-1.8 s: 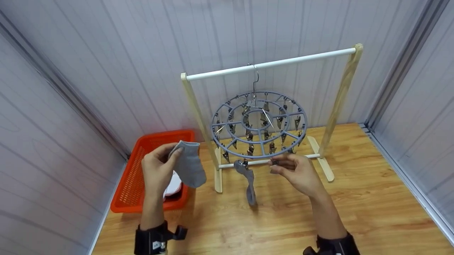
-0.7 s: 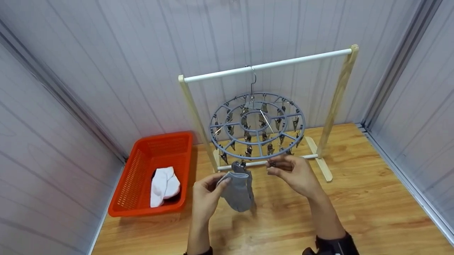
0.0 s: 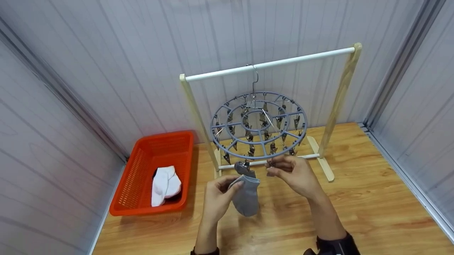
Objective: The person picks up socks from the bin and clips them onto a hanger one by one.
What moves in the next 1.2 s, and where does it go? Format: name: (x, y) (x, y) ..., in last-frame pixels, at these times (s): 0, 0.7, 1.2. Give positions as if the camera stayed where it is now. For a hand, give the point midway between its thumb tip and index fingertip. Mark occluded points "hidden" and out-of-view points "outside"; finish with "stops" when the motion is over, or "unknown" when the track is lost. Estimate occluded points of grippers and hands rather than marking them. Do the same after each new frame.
gray sock: (245, 196) (253, 198) (256, 197)
left hand: (240, 180) (249, 182) (251, 181)

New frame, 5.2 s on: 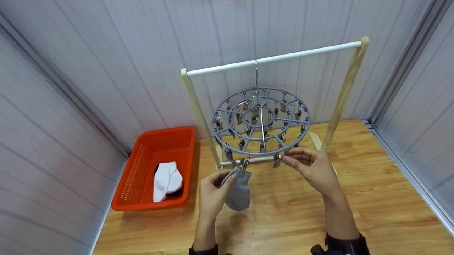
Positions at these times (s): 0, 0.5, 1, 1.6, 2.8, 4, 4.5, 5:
gray sock: (238, 191) (236, 191) (236, 191) (235, 190) (242, 185) (240, 177) stops
left hand: (233, 172) (232, 173) (233, 173) (232, 174) (234, 175) (219, 172) (210, 171) (198, 165)
right hand: (283, 156) (275, 159) (264, 161) (259, 164) stops

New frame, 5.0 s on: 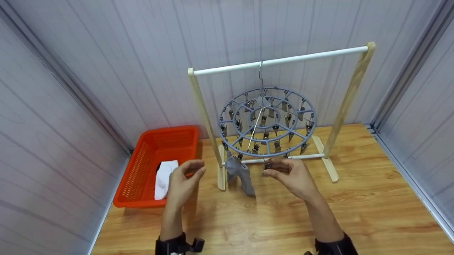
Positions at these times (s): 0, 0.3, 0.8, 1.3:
left hand: (202, 164) (186, 154) (172, 146) (170, 147)

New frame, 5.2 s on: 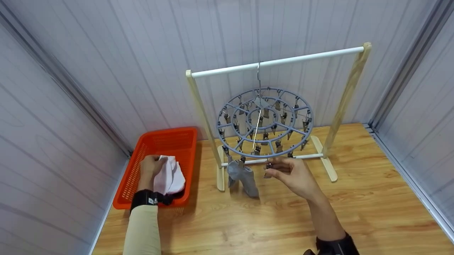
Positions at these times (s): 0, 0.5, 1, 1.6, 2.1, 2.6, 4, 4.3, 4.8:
white sock: (164, 174) (163, 171) (161, 163) (170, 161) (191, 173) (217, 181) (242, 187) (246, 187) (249, 190)
left hand: (161, 156) (161, 152) (154, 145) (161, 145) (183, 158) (210, 168) (238, 170) (244, 171) (247, 173)

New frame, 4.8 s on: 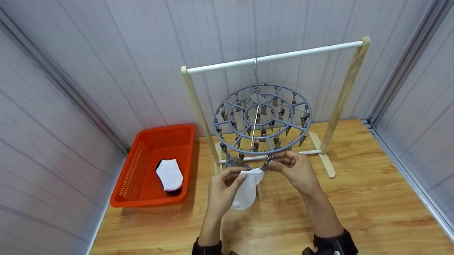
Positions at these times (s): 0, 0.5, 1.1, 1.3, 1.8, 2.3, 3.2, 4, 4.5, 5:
right hand: (267, 160) (267, 157) (266, 159) (265, 160) (264, 161) (262, 163) (259, 166) (258, 164) (265, 165) (277, 160)

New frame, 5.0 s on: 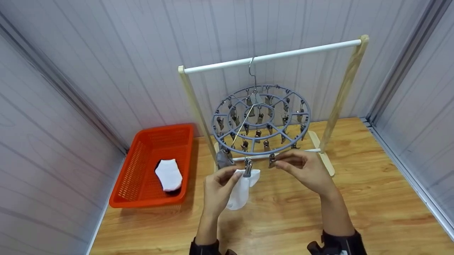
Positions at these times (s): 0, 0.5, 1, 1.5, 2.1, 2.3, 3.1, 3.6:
white sock: (240, 188) (237, 189) (234, 188) (236, 188) (240, 185) (238, 184) (242, 176) (242, 176)
left hand: (239, 170) (236, 169) (234, 169) (235, 169) (237, 170) (236, 170) (223, 166) (209, 163)
right hand: (274, 161) (271, 160) (264, 160) stops

